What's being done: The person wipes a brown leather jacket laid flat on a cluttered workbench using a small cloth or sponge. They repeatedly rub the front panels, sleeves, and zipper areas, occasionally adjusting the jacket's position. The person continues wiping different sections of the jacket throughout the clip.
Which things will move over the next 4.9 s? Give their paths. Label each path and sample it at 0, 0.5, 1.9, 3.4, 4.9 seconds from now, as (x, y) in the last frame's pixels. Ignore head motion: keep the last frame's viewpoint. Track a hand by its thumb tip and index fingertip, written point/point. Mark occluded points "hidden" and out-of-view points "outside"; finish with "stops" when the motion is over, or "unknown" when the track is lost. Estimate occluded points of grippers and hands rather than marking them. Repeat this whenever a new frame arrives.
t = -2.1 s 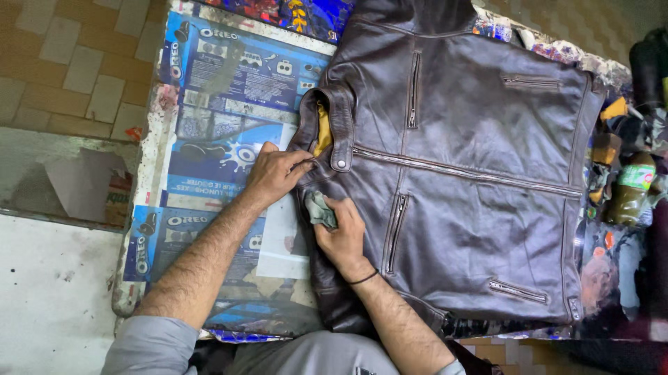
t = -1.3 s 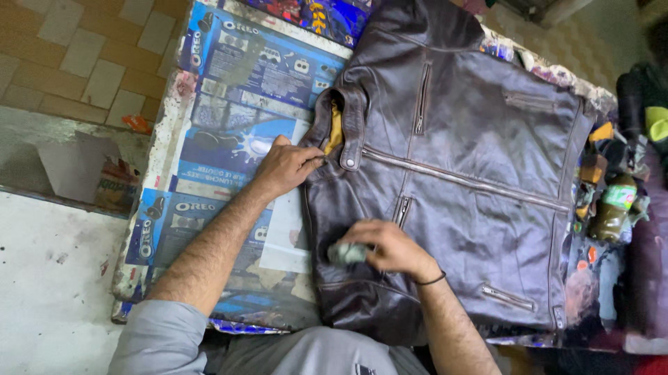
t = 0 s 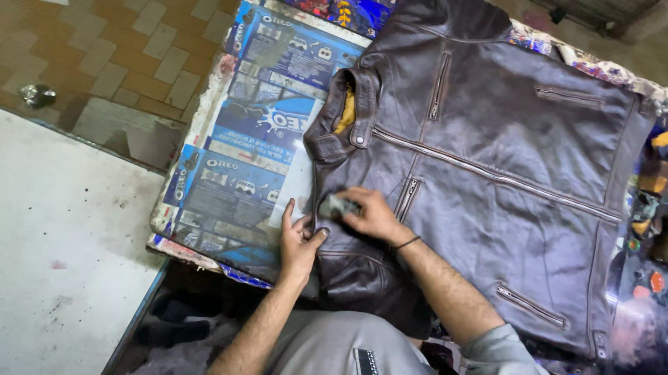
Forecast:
green and orange sponge: (337, 207) (333, 200) (375, 195) (380, 237) (440, 287)
left hand: (326, 233)/(294, 198) (327, 247)/(301, 220) (330, 261)/(321, 237) (333, 276)/(336, 252) (315, 155)/(301, 143)
right hand: (347, 206)/(343, 187) (343, 200)/(335, 181) (374, 213)/(371, 192) (382, 245)/(384, 226) (437, 285)/(449, 277)

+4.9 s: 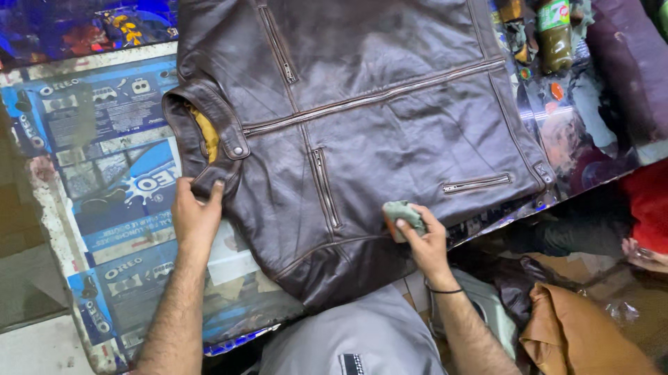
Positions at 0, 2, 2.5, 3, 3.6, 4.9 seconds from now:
brown leather jacket: (350, 104) (319, 145) (342, 110) (382, 79) (354, 92) (311, 86)
green and orange sponge: (403, 220) (526, 219) (547, 172) (546, 170) (543, 146) (477, 27)
right hand: (399, 221)/(405, 206) (530, 218)/(535, 215) (551, 174)/(562, 175) (550, 170)/(556, 168) (546, 145)/(555, 144) (485, 24)/(494, 23)

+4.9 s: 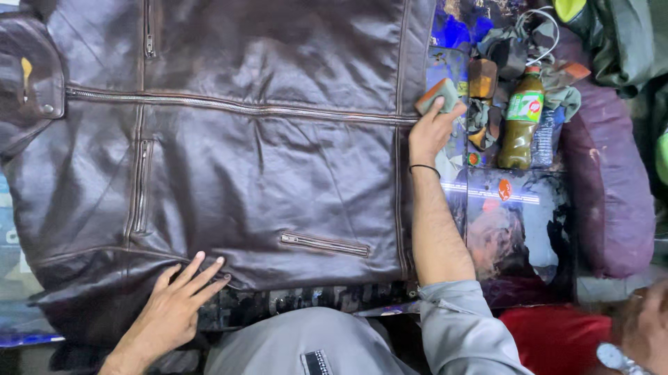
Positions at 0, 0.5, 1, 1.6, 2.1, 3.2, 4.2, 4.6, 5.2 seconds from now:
brown leather jacket: (214, 104) (221, 96) (223, 126) (232, 125) (262, 126) (246, 125) (244, 124) (238, 129) (217, 123)
green and orange sponge: (438, 98) (453, 58) (409, 211) (429, 223) (382, 263) (419, 244) (379, 264) (362, 267) (270, 264)
left hand: (192, 312)/(230, 275) (191, 287)/(228, 242) (193, 288)/(233, 247) (280, 262)/(290, 225) (307, 263)/(314, 214) (308, 262)/(315, 213) (282, 260)/(296, 209) (281, 260)/(296, 209) (262, 224)/(284, 198)
right hand: (444, 98)/(457, 100) (456, 56)/(475, 54) (423, 212)/(415, 194) (440, 232)/(443, 216) (388, 262)/(401, 257) (405, 246)/(418, 239) (394, 269)/(404, 256) (375, 273)/(384, 258) (299, 273)/(292, 255)

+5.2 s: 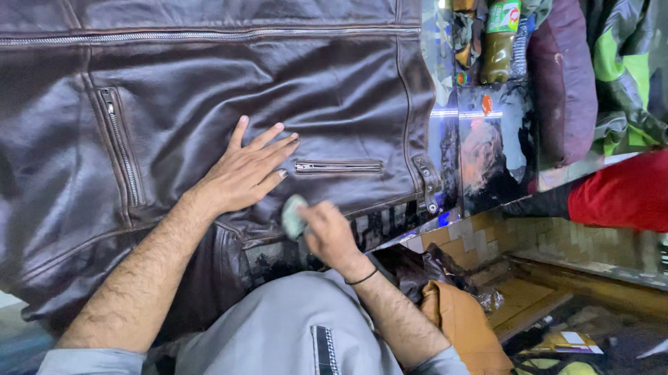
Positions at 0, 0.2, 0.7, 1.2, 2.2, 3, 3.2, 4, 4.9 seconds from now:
brown leather jacket: (198, 65) (193, 66) (194, 65) (199, 59) (235, 51) (240, 47) (241, 44) (290, 46) (266, 50)
green and orange sponge: (294, 216) (310, 186) (305, 224) (381, 198) (303, 240) (290, 246) (401, 190) (494, 166) (480, 150)
left hand: (280, 176)/(295, 144) (280, 171)/(292, 139) (285, 180)/(294, 141) (284, 181)/(292, 142) (274, 182)/(287, 147) (273, 179)/(283, 146) (274, 184)/(284, 148) (272, 227)/(264, 199) (263, 220)/(259, 196)
right hand: (325, 217)/(317, 201) (315, 209)/(303, 191) (338, 216)/(330, 208) (380, 212)/(376, 198) (334, 239)/(332, 229) (321, 236)/(321, 223) (393, 200)/(400, 188) (491, 165)/(498, 156) (480, 150)/(483, 140)

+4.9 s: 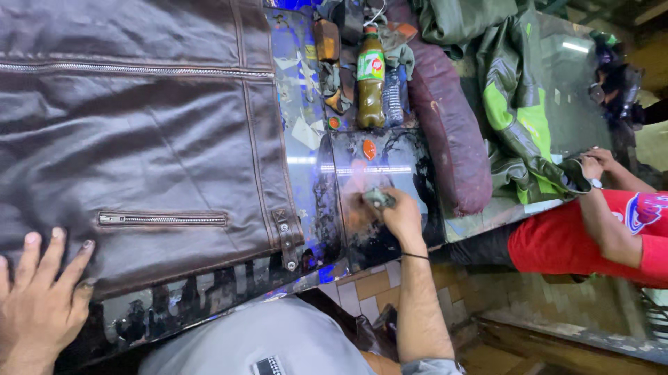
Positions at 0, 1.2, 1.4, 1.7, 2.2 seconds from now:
brown leather jacket: (104, 94) (104, 97) (102, 99) (77, 103) outside
green and orange sponge: (377, 199) (380, 201) (361, 213) (356, 210) (383, 196)
left hand: (90, 281)/(87, 251) (90, 279)/(84, 253) (98, 279)/(86, 248) (126, 292)/(104, 243) (119, 286)/(127, 262)
right hand: (375, 199)/(379, 189) (388, 207)/(379, 197) (381, 211)/(369, 202) (377, 212)/(367, 201) (378, 205)/(378, 190)

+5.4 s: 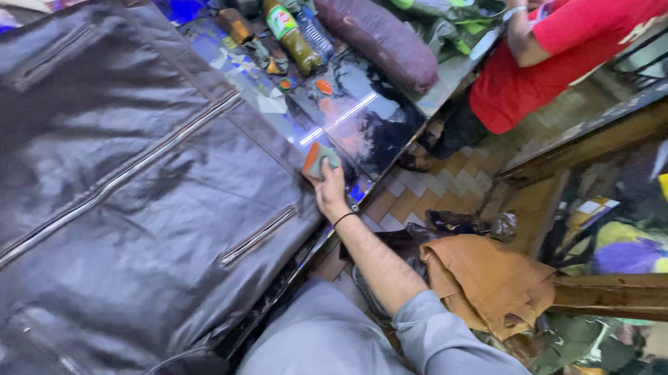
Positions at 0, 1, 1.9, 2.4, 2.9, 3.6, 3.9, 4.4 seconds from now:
brown leather jacket: (115, 187) (84, 212) (115, 195) (112, 197) (106, 195) (98, 198) (100, 197) (108, 202)
green and orange sponge: (320, 161) (321, 173) (309, 205) (281, 183) (244, 159) (226, 198) (285, 212) (244, 163)
right hand: (327, 159)/(323, 151) (326, 173)/(325, 163) (299, 210)/(307, 199) (277, 195)/(279, 179) (245, 170)/(242, 154) (242, 195)/(236, 174) (287, 221)/(286, 202) (254, 172)/(246, 152)

